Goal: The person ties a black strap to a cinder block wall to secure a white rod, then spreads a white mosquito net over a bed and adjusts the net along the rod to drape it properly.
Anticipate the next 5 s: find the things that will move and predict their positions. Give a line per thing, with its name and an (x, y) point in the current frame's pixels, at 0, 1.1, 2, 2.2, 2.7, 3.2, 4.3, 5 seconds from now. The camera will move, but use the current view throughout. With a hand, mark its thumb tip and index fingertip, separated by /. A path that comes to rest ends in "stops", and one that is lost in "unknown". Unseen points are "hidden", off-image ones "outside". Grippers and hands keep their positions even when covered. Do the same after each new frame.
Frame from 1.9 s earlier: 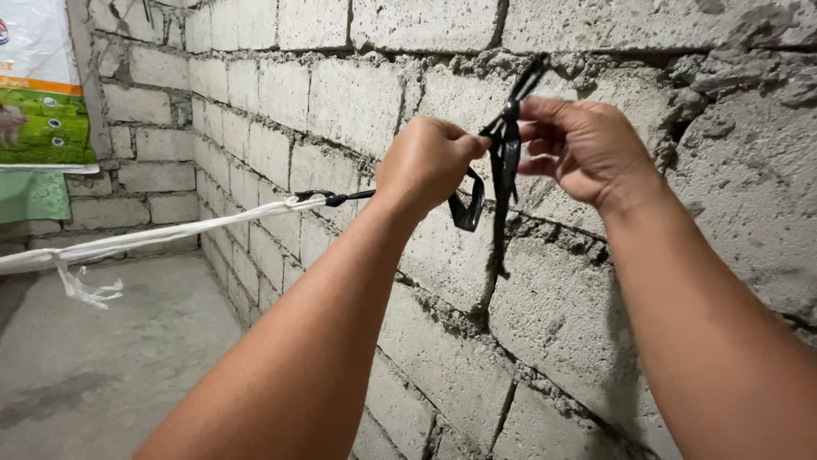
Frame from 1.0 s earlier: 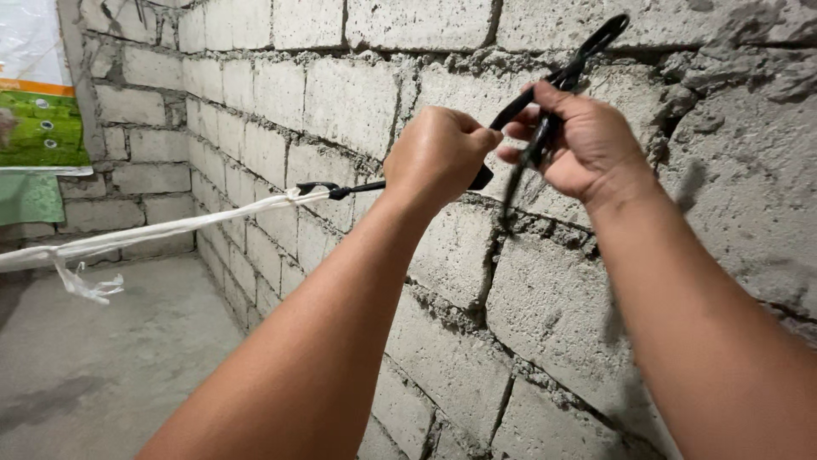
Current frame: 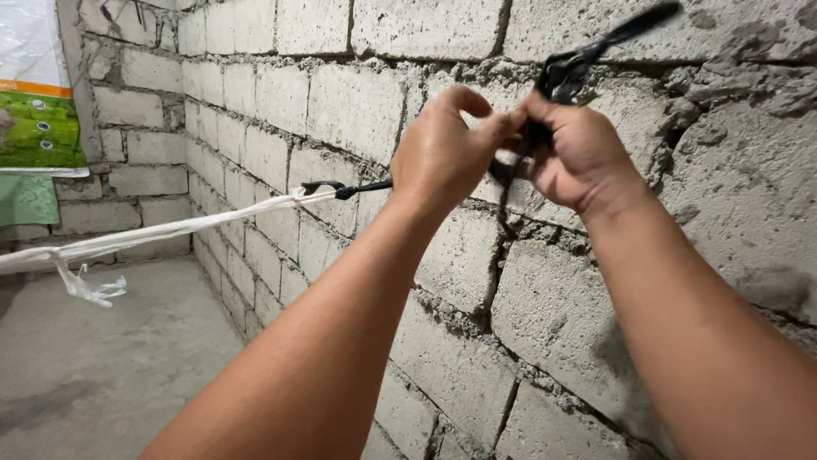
black strap: (543, 109) (496, 193) (483, 214) (482, 221) (483, 214) (477, 223) (464, 191) (491, 215)
white cord (rod-like): (160, 230) (163, 256) (165, 269) (171, 273) (174, 272) (176, 284) (168, 269) (178, 288)
left hand: (513, 118)/(485, 120) (503, 161)/(491, 169) (468, 168)/(472, 167) (477, 176)/(482, 182) (499, 170)/(497, 183) (484, 176)/(494, 193) (466, 150)/(471, 169) (504, 199)/(498, 209)
right hand: (535, 89)/(521, 105) (509, 146)/(501, 148) (498, 171)/(488, 167) (500, 168)/(493, 165) (509, 167)/(499, 160) (489, 171)/(480, 189) (485, 179)/(480, 181) (529, 156)/(524, 158)

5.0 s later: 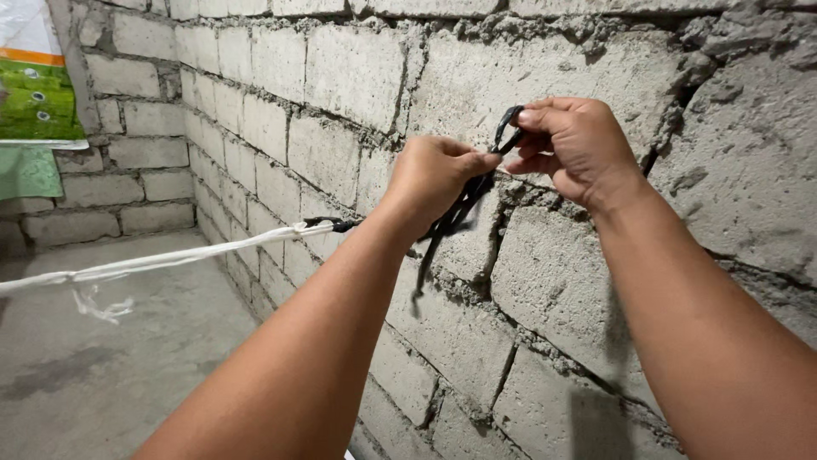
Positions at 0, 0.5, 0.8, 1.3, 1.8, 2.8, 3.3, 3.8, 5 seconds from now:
black strap: (483, 176) (465, 174) (476, 161) (477, 158) (482, 142) (501, 125) (521, 121) (543, 120) (661, 82)
white cord (rod-like): (166, 257) (171, 251) (168, 252) (170, 246) (167, 239) (184, 230) (161, 213) (146, 217) (189, 199)
left hand: (495, 159)/(489, 169) (480, 129)/(477, 138) (474, 109)/(473, 132) (478, 116)/(477, 132) (486, 96)/(471, 121) (498, 70)/(471, 98) (501, 118)/(480, 110) (435, 149)/(432, 158) (530, 77)/(523, 99)
right hand: (522, 112)/(517, 115) (474, 154)/(473, 167) (490, 137)/(478, 156) (486, 139)/(471, 158) (471, 160)/(471, 168) (490, 138)/(487, 142) (504, 124)/(503, 125) (532, 118)/(531, 121) (704, 17)/(676, 61)

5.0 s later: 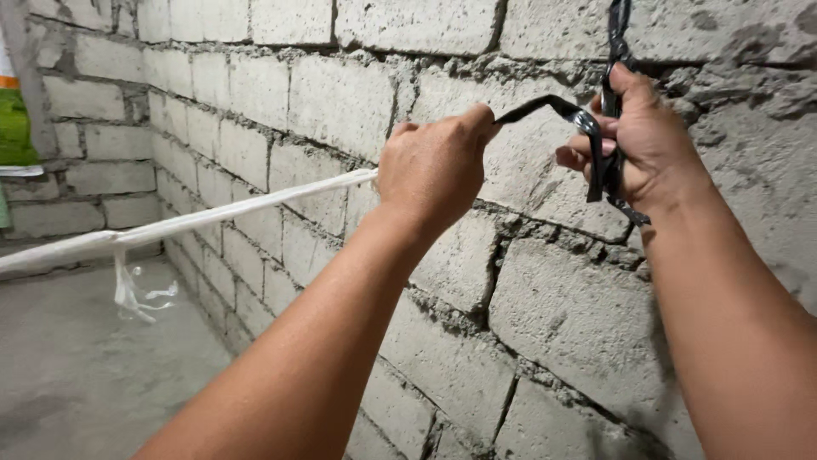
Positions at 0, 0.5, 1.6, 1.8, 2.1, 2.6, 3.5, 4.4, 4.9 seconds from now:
black strap: (594, 128) (644, 98) (683, 37) (683, 33) (686, 26) outside outside outside outside
white cord (rod-like): (185, 222) (231, 182) (280, 146) (279, 143) (276, 145) (271, 124) (271, 114) (269, 106) (271, 107)
left hand: (487, 122)/(483, 139) (510, 82)/(500, 112) (537, 44)/(526, 71) (537, 42)/(523, 67) (528, 35)/(514, 65) (526, 10)/(515, 43) outside/(521, 35) outside/(531, 17) outside/(538, 15)
right hand: (624, 78)/(607, 111) (653, 30)/(645, 48) outside outside/(676, 0) outside outside outside outside outside

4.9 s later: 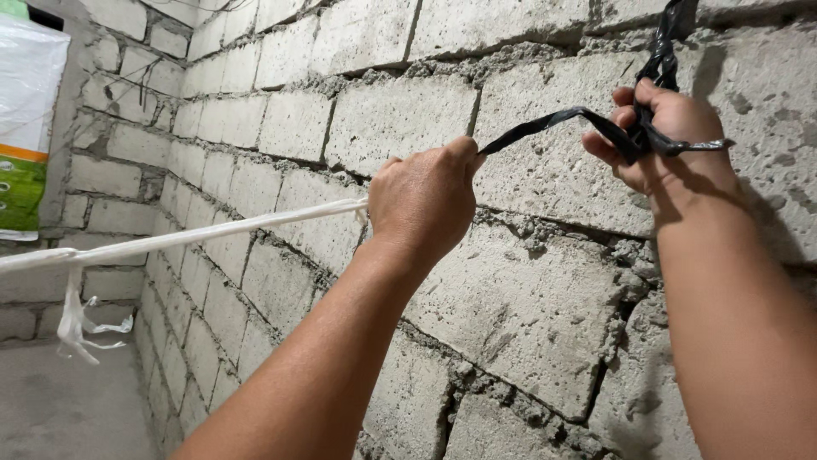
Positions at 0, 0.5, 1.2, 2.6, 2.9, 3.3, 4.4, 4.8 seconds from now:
black strap: (632, 138) (631, 124) (630, 121) (630, 100) (630, 99) (628, 105) (612, 133) (618, 130)
right hand: (650, 84)/(624, 96) (648, 79)/(624, 91) (659, 90)/(635, 97) (686, 76)/(650, 80) (689, 87)/(657, 84) (687, 95)/(649, 93) (700, 33)/(681, 55) (649, 91)/(662, 38)

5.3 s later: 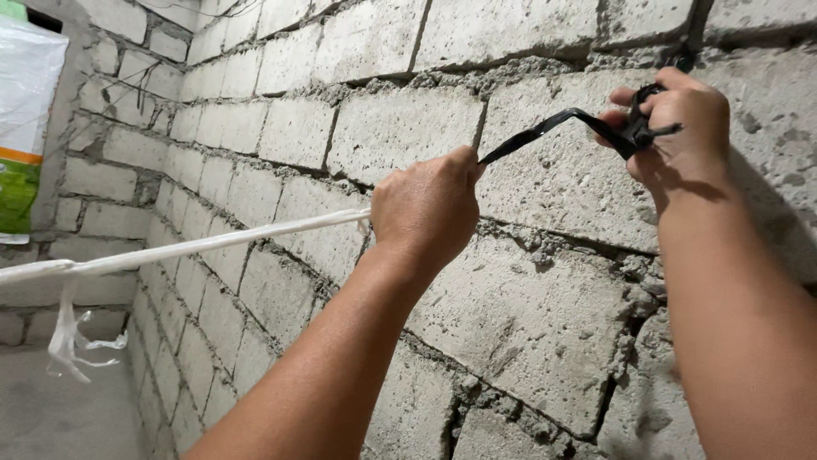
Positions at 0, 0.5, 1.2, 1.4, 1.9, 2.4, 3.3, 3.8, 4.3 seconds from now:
black strap: (631, 130) (624, 114) (612, 139) (608, 147) (605, 146) (598, 177) (561, 196) (526, 195) (486, 193)
white cord (rod-like): (186, 247) (184, 251) (166, 265) (162, 270) (163, 289) (170, 295) (167, 288) (155, 287) (145, 287)
left hand: (473, 163)/(469, 184) (471, 165)/(468, 186) (459, 182)/(457, 202) (450, 188)/(452, 206) (434, 210)/(432, 226) (426, 220)/(421, 239) (424, 222)/(417, 241) (423, 227)/(416, 243) (415, 233)/(414, 242)
right hand: (652, 104)/(662, 67) (655, 107)/(664, 75) (644, 126)/(651, 88) (637, 129)/(637, 98) (647, 120)/(636, 97) (638, 150)/(632, 133) (564, 166)/(559, 165) (511, 193)/(500, 189) (458, 202)/(445, 208)

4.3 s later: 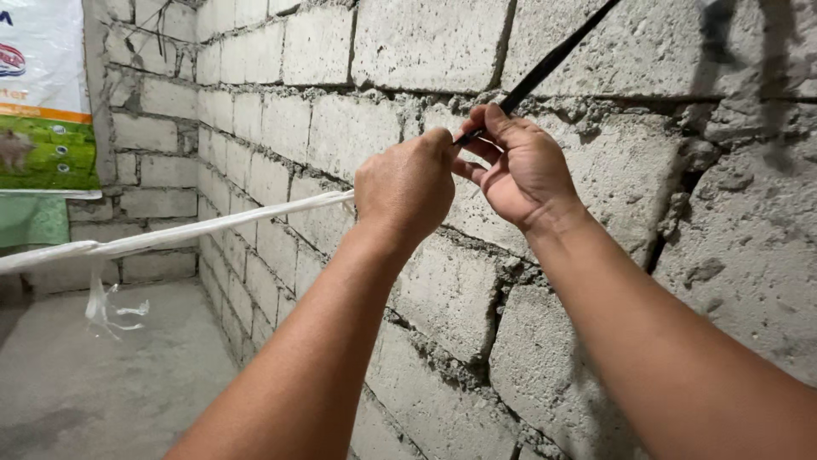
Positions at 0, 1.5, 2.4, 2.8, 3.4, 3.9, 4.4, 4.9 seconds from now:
black strap: (526, 87) (412, 78) (353, 126) (300, 125) (241, 126) (218, 119) (73, 109) outside
white cord (rod-like): (179, 231) (34, 209) outside outside outside outside outside outside
left hand: (446, 149)/(446, 160) (358, 154)/(338, 108) (316, 192)/(302, 148) (271, 225)/(256, 170) (204, 233)/(198, 196) (155, 204)/(174, 205) (134, 208)/(132, 169) (48, 202)/(33, 153)
right hand: (492, 104)/(477, 113) (397, 94)/(389, 92) (367, 120)/(358, 115) (325, 139)/(305, 128) (270, 152)/(252, 152) (253, 146)/(231, 153) (211, 126)/(187, 132) (122, 149)/(140, 100)

